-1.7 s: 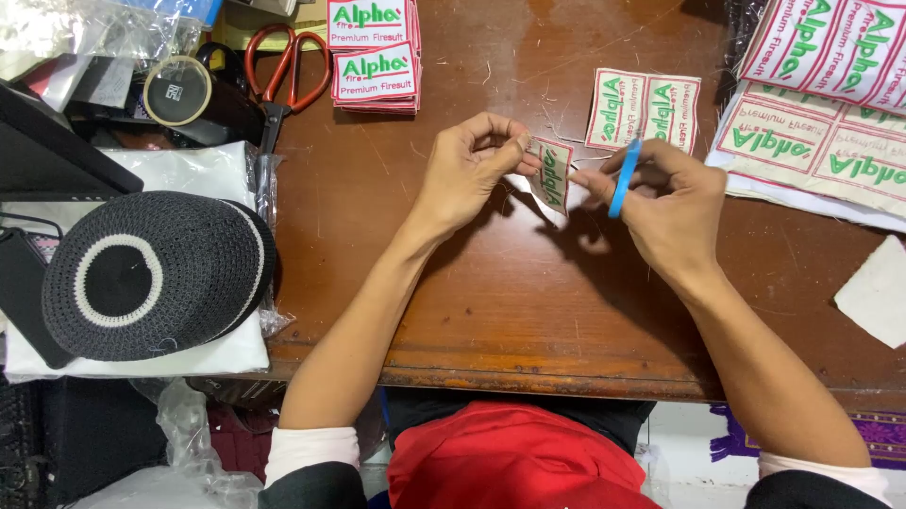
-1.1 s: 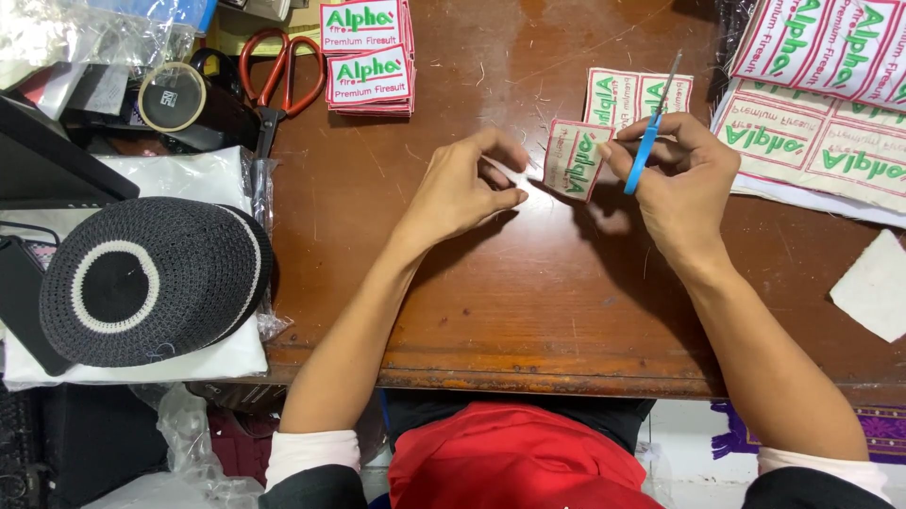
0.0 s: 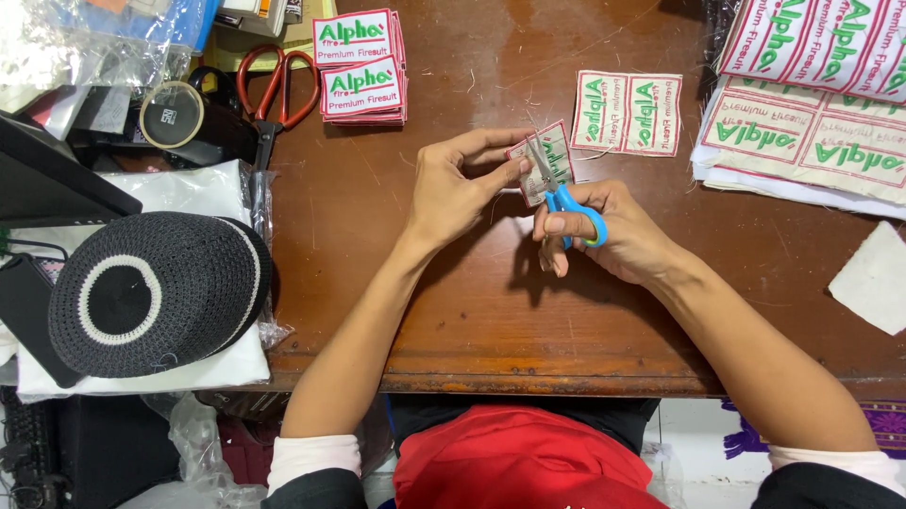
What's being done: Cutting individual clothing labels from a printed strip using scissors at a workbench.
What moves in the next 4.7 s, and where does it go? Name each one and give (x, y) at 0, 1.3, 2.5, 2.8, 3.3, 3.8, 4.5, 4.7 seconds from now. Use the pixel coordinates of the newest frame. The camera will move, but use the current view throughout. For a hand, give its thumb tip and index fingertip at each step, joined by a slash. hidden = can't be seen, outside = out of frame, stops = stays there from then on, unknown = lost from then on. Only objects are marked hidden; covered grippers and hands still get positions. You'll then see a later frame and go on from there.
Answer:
single Alpha clothing label: (542, 163) (538, 168) (535, 164) (538, 164) (538, 201) (558, 174) (547, 158) (549, 162)
blue-handled scissors: (558, 195) (551, 196) (552, 190) (552, 192) (639, 137) (618, 151) (640, 142) (593, 192)
left hand: (532, 161)/(530, 126) (526, 148)/(516, 110) (521, 144)/(518, 133) (519, 141)/(514, 134) (534, 156)/(530, 148) (525, 152)/(519, 146) (508, 130)/(515, 133) (504, 132)/(514, 133)
right hand: (541, 227)/(537, 232) (528, 234)/(528, 224) (545, 210)/(527, 226) (536, 215)/(529, 232) (569, 164)/(601, 144) (572, 161)/(598, 148) (583, 157)/(614, 143) (555, 244)/(568, 222)

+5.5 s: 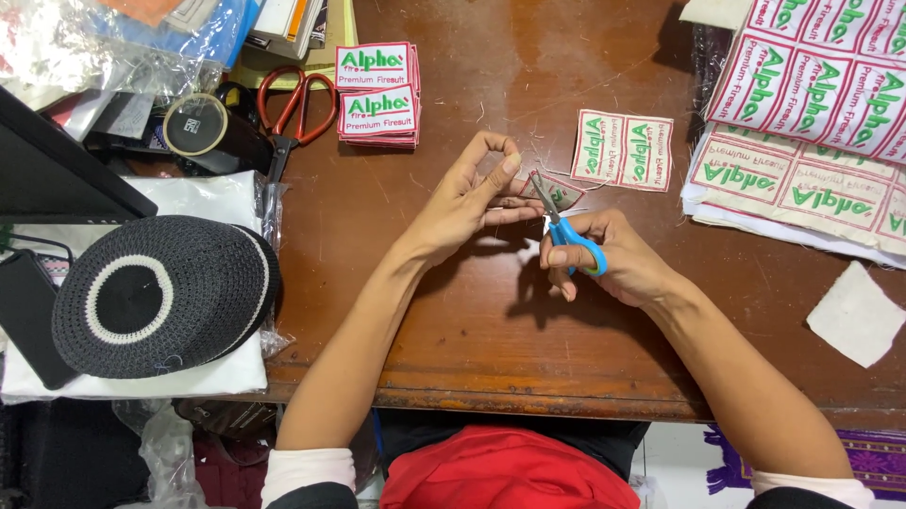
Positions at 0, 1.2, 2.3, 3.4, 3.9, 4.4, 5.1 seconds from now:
single Alpha clothing label: (555, 192) (545, 189) (545, 211) (545, 199) (552, 214) (552, 210) (579, 177)
blue-handled scissors: (559, 226) (607, 205) (616, 180) (611, 191) (608, 190) (602, 194) (598, 226)
left hand: (514, 159)/(516, 153) (504, 157)/(507, 153) (540, 188)/(542, 168) (540, 182)/(539, 156) (531, 168)/(529, 165) (532, 180)/(528, 176) (521, 160)/(520, 152)
right hand: (544, 261)/(546, 268) (557, 219)/(574, 216) (564, 200)/(586, 184) (565, 210)/(581, 197) (562, 208)/(586, 183) (566, 203)/(589, 180) (595, 195)/(595, 196)

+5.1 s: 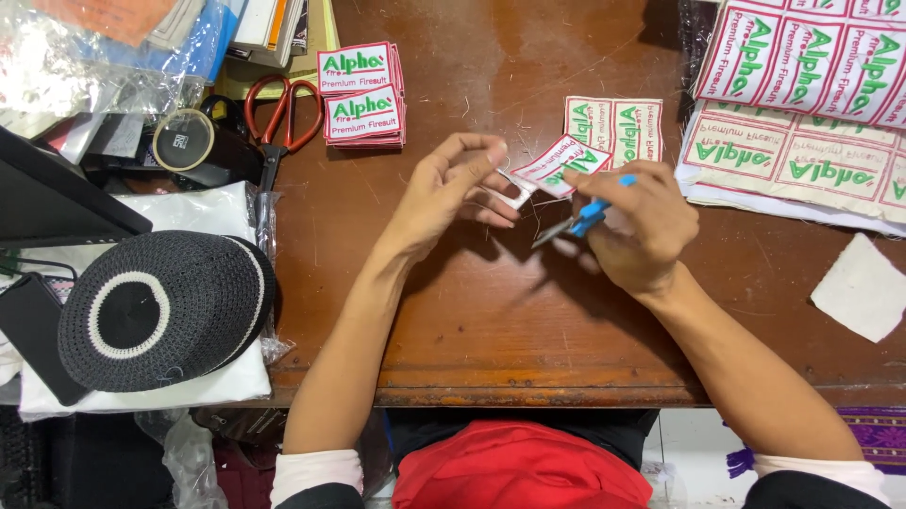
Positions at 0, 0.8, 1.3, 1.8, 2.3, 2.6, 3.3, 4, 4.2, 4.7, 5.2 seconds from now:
single Alpha clothing label: (561, 167) (545, 165) (541, 171) (527, 167) (525, 185) (520, 189) (536, 210) (545, 226) (549, 225) (542, 209) (529, 201)
blue-handled scissors: (583, 215) (610, 159) (605, 169) (600, 166) (616, 158) (606, 166) (587, 181) (573, 187) (575, 185) (602, 166) (566, 223)
left hand: (500, 153)/(502, 145) (503, 156)/(505, 140) (502, 152)/(514, 156) (517, 175)/(505, 155) (528, 208)/(517, 149) (531, 210)/(517, 156) (538, 190)/(542, 158) (532, 191)/(534, 190) (539, 203)/(532, 199) (515, 201)/(507, 191) (512, 195)/(500, 176)
right hand: (579, 184)/(578, 185) (557, 178)/(581, 166) (554, 182)/(582, 165) (545, 191)/(567, 176) (561, 175)/(580, 160) (554, 186)/(572, 167) (549, 195)/(566, 171) (545, 205)/(552, 178) (547, 205)/(555, 175) (558, 190)/(576, 170) (550, 263)/(553, 269)

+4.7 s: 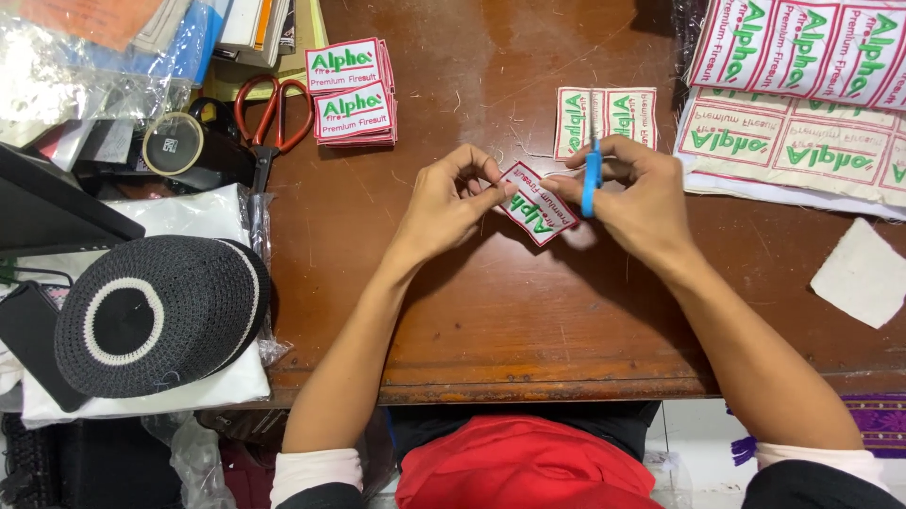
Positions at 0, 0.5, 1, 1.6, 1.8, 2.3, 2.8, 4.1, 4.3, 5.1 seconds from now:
single Alpha clothing label: (534, 204) (522, 196) (521, 190) (524, 187) (526, 187) (530, 183) (526, 183) (550, 201) (554, 198) (523, 175)
blue-handled scissors: (593, 158) (557, 218) (535, 217) (539, 210) (542, 208) (542, 208) (542, 205) (589, 170) (596, 164) (546, 217)
left hand: (507, 196)/(498, 186) (504, 190)/(491, 171) (507, 184)/(502, 158) (517, 182)/(513, 146) (517, 183)/(514, 150) (516, 184)/(508, 169) (514, 183)/(500, 172) (515, 179)/(519, 163) (514, 180)/(514, 174) (489, 151)/(495, 155)
right hand: (549, 184)/(567, 163) (542, 259)/(545, 264) (518, 246)/(516, 255) (525, 237)/(516, 249) (532, 231)/(518, 246) (531, 238)/(519, 248) (530, 232)/(520, 240) (547, 187)/(565, 166) (554, 179)/(572, 164) (528, 254)/(535, 258)

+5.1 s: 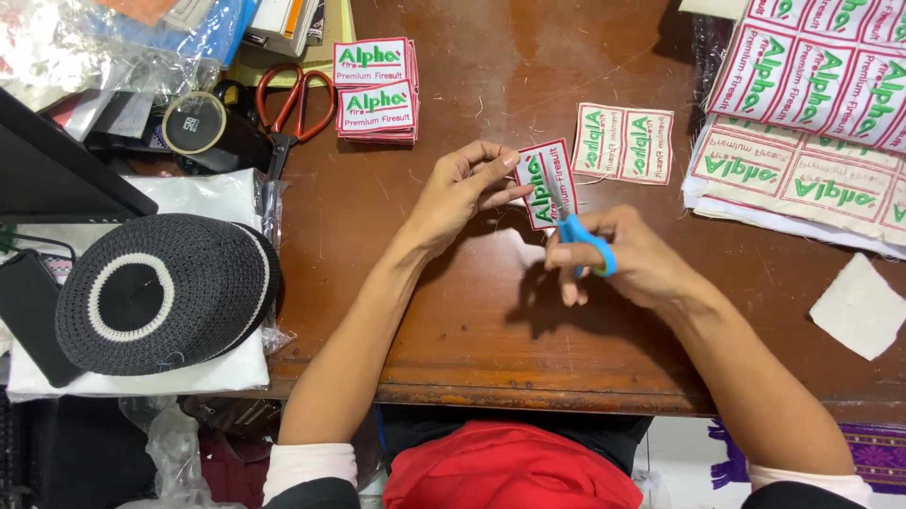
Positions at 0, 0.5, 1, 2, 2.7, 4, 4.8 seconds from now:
single Alpha clothing label: (546, 184) (554, 180) (555, 177) (573, 192) (538, 182) (543, 179) (562, 172)
blue-handled scissors: (569, 226) (557, 212) (559, 213) (639, 157) (567, 217) (559, 212) (558, 216)
left hand: (517, 157)/(520, 162) (523, 156)/(528, 161) (523, 156)/(528, 158) (517, 227)/(527, 177) (534, 170)/(533, 145) (534, 172)/(534, 150) (538, 178)/(538, 159)
right hand: (548, 260)/(554, 265) (542, 232)/(537, 247) (538, 237)/(539, 245) (587, 177)/(611, 160) (547, 254)/(551, 251) (546, 236)/(535, 240) (550, 247)/(527, 250)

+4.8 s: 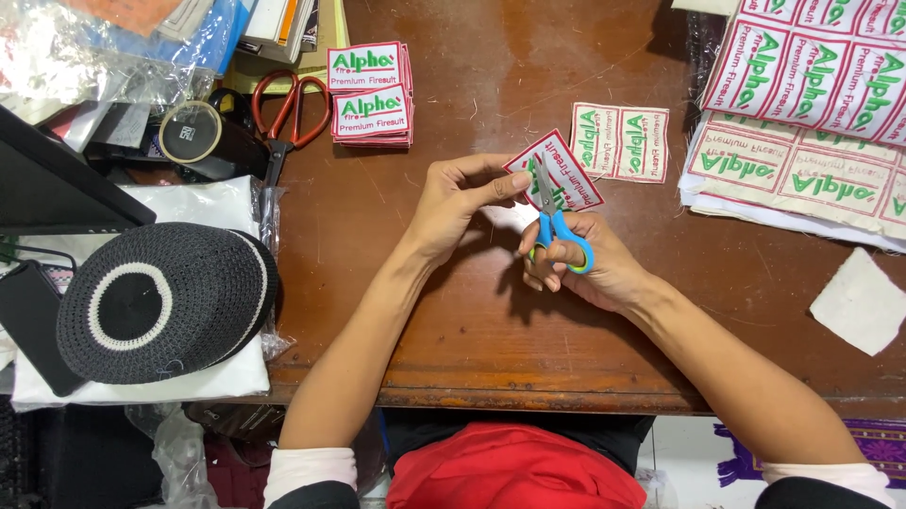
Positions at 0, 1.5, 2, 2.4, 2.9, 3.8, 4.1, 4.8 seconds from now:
single Alpha clothing label: (553, 174) (531, 192) (537, 182) (536, 181) (537, 192) (536, 185) (541, 189) (533, 180)
blue-handled scissors: (551, 218) (598, 191) (556, 221) (555, 219) (565, 211) (552, 216) stops
right hand: (543, 249)/(521, 252) (550, 210)/(567, 206) (533, 254)/(537, 253) (533, 249)/(537, 251) (541, 243)/(545, 246) (534, 247)/(537, 251) (529, 238)/(532, 239) (529, 251)/(533, 246)

